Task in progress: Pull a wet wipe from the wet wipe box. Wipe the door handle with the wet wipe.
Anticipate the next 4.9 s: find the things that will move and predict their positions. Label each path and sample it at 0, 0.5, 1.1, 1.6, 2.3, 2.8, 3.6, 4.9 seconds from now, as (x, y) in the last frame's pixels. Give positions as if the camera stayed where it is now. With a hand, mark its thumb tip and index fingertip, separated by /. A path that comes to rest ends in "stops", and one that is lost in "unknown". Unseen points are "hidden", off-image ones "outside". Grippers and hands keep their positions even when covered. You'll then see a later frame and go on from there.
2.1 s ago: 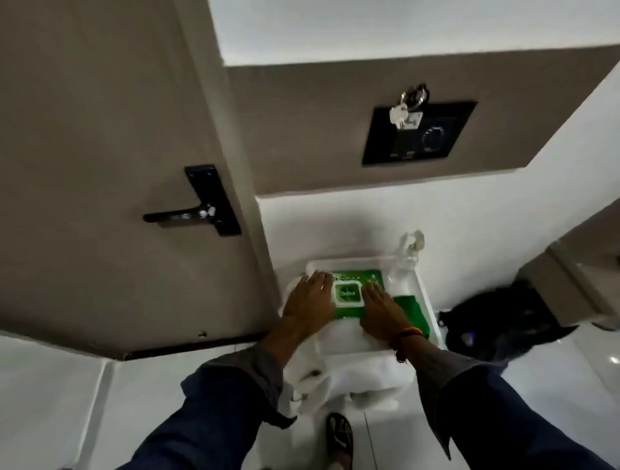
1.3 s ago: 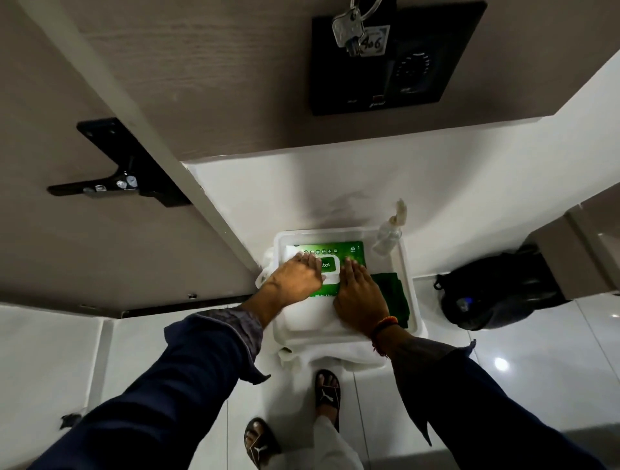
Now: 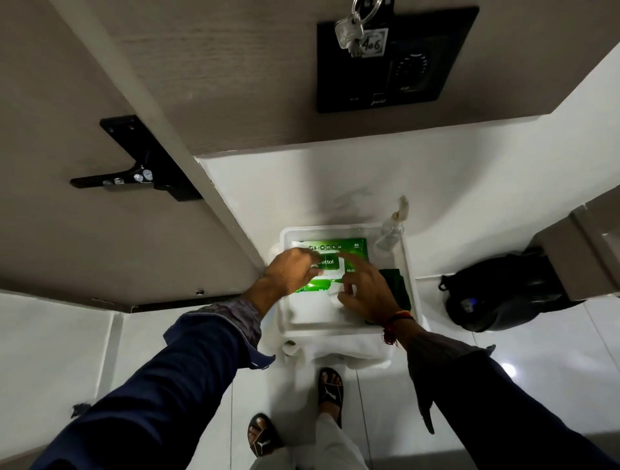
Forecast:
green Dettol wet wipe pack: (328, 263) (328, 262) (317, 270) stops
white wet wipe: (335, 288) (324, 277) (161, 218) (111, 202) (79, 190) (81, 180) (128, 222) (136, 186)
left hand: (320, 266)/(316, 264) (303, 278)/(317, 253) (151, 211)/(150, 215) (72, 206)/(89, 201) (85, 185)/(99, 186) (84, 186)/(89, 175) (84, 224)/(85, 215) (196, 201)/(151, 177)
right hand: (346, 296)/(352, 299) (334, 279)/(337, 285) (180, 205)/(177, 213) (130, 193)/(130, 201) (78, 210)/(90, 201) (113, 192)/(102, 192) (166, 198)/(168, 207) (180, 114)/(143, 24)

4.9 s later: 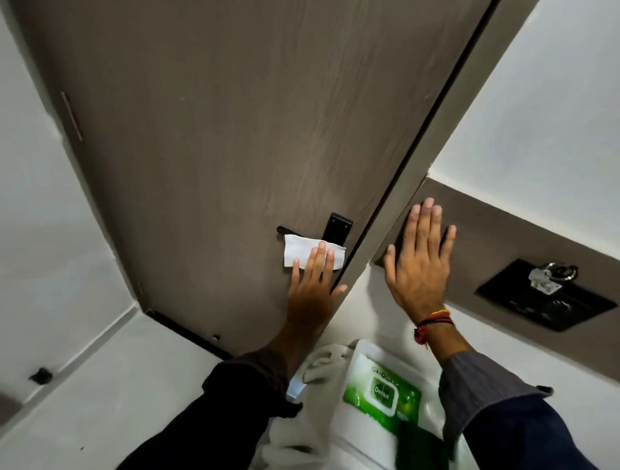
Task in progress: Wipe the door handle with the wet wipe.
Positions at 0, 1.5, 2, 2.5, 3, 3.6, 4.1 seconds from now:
white wet wipe: (313, 253) (299, 239) (289, 240) (316, 237) (308, 232) (301, 230) (286, 227)
left hand: (343, 286)/(326, 254) (322, 229)/(284, 231) (323, 242)/(288, 227) (315, 273)/(331, 248) (292, 266)/(316, 250) (303, 262)/(312, 235) (285, 262)/(297, 235)
right hand: (396, 244)/(424, 206) (395, 242)/(418, 208) (393, 242)/(417, 209) (392, 241)/(416, 211) (388, 246)/(413, 218) (387, 241)/(417, 210) (380, 242)/(418, 210)

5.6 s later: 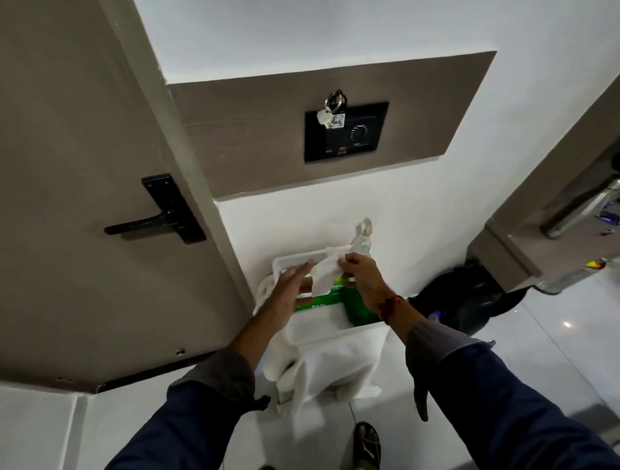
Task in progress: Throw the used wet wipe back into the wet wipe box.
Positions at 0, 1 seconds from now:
white wet wipe: (326, 271) (324, 317)
left hand: (313, 262)/(317, 267) (312, 310)/(306, 309)
right hand: (340, 262)/(335, 262) (334, 307)/(339, 303)

